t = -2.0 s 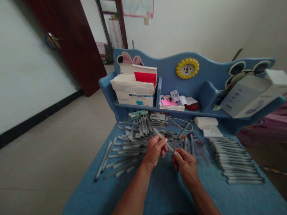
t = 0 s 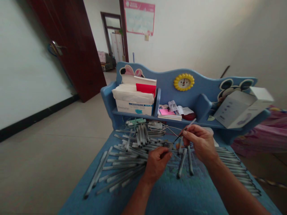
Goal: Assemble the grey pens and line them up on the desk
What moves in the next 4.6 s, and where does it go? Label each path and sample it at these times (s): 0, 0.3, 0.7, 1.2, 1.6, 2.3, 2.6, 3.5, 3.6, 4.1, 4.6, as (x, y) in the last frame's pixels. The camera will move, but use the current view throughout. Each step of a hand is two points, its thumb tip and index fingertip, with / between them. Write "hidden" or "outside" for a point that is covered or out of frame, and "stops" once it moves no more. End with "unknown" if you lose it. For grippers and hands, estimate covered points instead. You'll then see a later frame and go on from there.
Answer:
translucent grey pen barrel: (166, 160) (169, 164) (173, 171) (150, 159) (142, 154) (145, 152) (147, 152) (148, 151) (149, 152) stops
thin pen ink refill: (184, 131) (183, 135) (187, 158) hidden hidden hidden hidden hidden hidden hidden hidden
left hand: (171, 155)/(172, 157) (173, 156)/(173, 160) (180, 173)/(179, 177) (151, 153)/(152, 154) (140, 147)/(142, 148) (145, 145)/(145, 146) (147, 145)/(148, 146) (148, 144)/(149, 145) (149, 144)/(150, 145) stops
right hand: (183, 132)/(185, 133) (182, 137)/(183, 139) (188, 159)/(188, 159) (171, 149)/(167, 146) (161, 153)/(159, 147) (178, 152)/(178, 148) (174, 154)/(172, 148) (175, 140)/(174, 141) (173, 142)/(172, 143) (172, 138)/(173, 140) (167, 143)/(167, 145)

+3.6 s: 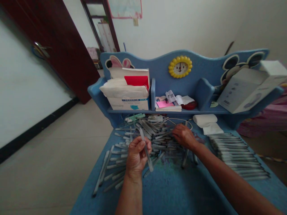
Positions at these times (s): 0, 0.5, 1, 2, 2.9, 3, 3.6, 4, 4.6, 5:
translucent grey pen barrel: (146, 150) (148, 149) (149, 150) (148, 151) (173, 171) (173, 171) (177, 174) (176, 173) (179, 181) (182, 184)
small black pen end plug: hidden hidden hidden (177, 142) (194, 155) (196, 155) (193, 154) (191, 155) (199, 168) (203, 176)
left hand: (146, 142)/(147, 142) (148, 142)/(148, 143) (148, 143)/(149, 143) (149, 144)/(150, 145) (181, 169)/(177, 168) (181, 170)/(178, 168) (186, 174)/(181, 173) (185, 172)/(180, 171) (191, 186)/(187, 182) (194, 192)/(190, 187)
right hand: (174, 134)/(174, 135) (172, 130)/(174, 131) (167, 136)/(168, 138) (178, 144)/(179, 143) (197, 158)/(194, 155) (197, 157)/(195, 155) (194, 156)/(193, 154) (193, 156)/(192, 153) (200, 173)/(197, 172) (204, 180)/(200, 182)

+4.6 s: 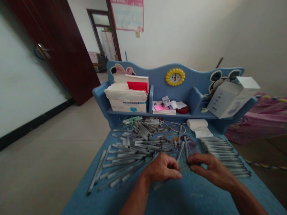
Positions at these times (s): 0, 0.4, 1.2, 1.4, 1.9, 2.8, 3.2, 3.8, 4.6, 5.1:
translucent grey pen barrel: (171, 176) (175, 179) (178, 182) (177, 179) (177, 181) (178, 180) (179, 177) (183, 168) stops
small black pen end plug: (189, 164) (192, 171) (194, 178) (194, 174) hidden hidden hidden hidden hidden hidden
left hand: (182, 179)/(178, 177) (184, 184)/(181, 182) (186, 191)/(181, 185) (185, 189)/(180, 183) (187, 192)/(181, 184) (188, 192)/(181, 183) (186, 185)/(182, 181) (184, 175)/(181, 174) (183, 168)/(182, 172) (185, 167)/(183, 170)
right hand: (190, 168)/(188, 167) (193, 175)/(190, 177) (192, 175)/(203, 191) (193, 178)/(194, 182) (192, 175)/(197, 186) (192, 174)/(199, 187) (191, 170)/(198, 187) (194, 159)/(201, 178) (186, 162)/(184, 165) (186, 160)/(188, 168)

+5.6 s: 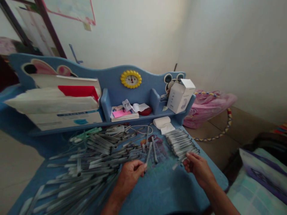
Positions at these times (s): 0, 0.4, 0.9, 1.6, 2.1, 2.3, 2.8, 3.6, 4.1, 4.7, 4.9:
translucent grey pen barrel: (182, 162) (191, 160) (191, 163) stops
thin pen ink refill: hidden hidden hidden hidden hidden hidden (136, 135) (137, 146) (139, 164) (140, 166) (139, 163)
left hand: (147, 164)/(144, 175) (148, 168)/(147, 178) (145, 172)/(146, 178) (145, 174)/(146, 179) (146, 177)/(148, 179) (146, 177)/(148, 180) (147, 176)/(149, 181) (136, 164)/(137, 163) (136, 160)/(139, 161) (134, 158)/(136, 163) (130, 157)/(132, 163)
right hand: (186, 155)/(188, 158) (193, 149)/(193, 150) (190, 152)/(191, 153) (134, 146)/(131, 142) (134, 146)/(134, 142) (134, 143)/(135, 137) (142, 138)/(142, 139) (138, 146)/(139, 149) (139, 168)/(140, 164) (145, 165)/(146, 165) (147, 164)/(148, 165)

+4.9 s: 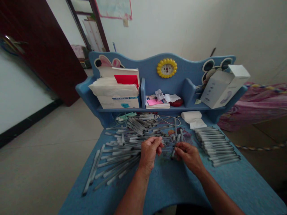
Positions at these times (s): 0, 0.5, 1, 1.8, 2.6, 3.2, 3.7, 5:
left hand: (161, 137)/(162, 143) (163, 143)/(164, 145) (165, 152)/(167, 145) (168, 151)/(167, 143) (154, 136)/(153, 130) (141, 138)/(143, 136) (150, 133)/(150, 131) (167, 135)/(167, 135)
right hand: (175, 148)/(175, 149) (172, 150)/(171, 150) (170, 156)/(167, 148) (171, 153)/(170, 151) (189, 144)/(187, 147) (186, 146)/(186, 147) (186, 146)/(185, 147) (188, 144)/(187, 147)

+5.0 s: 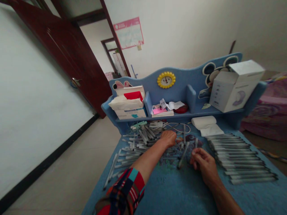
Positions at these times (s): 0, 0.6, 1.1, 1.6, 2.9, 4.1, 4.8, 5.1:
thin pen ink refill: hidden (176, 138) (171, 152) hidden (170, 160) (164, 143) (164, 153) (167, 150)
translucent grey pen barrel: hidden (168, 126) (155, 143) (163, 153) (154, 150) (158, 153) (159, 158) (160, 156)
left hand: (174, 142)/(175, 141) (174, 131)/(174, 131) (163, 144)/(162, 144) (167, 155)/(168, 155) (156, 151)/(161, 153) (161, 155)/(164, 150) (164, 160)/(169, 157) (164, 159)/(168, 158)
right hand: (192, 152)/(193, 155) (190, 156)/(191, 157) (178, 163)/(177, 162) (189, 158)/(189, 159) (168, 173)/(169, 179) (168, 140)/(171, 140) (169, 145)/(169, 146) (172, 143)/(173, 143)

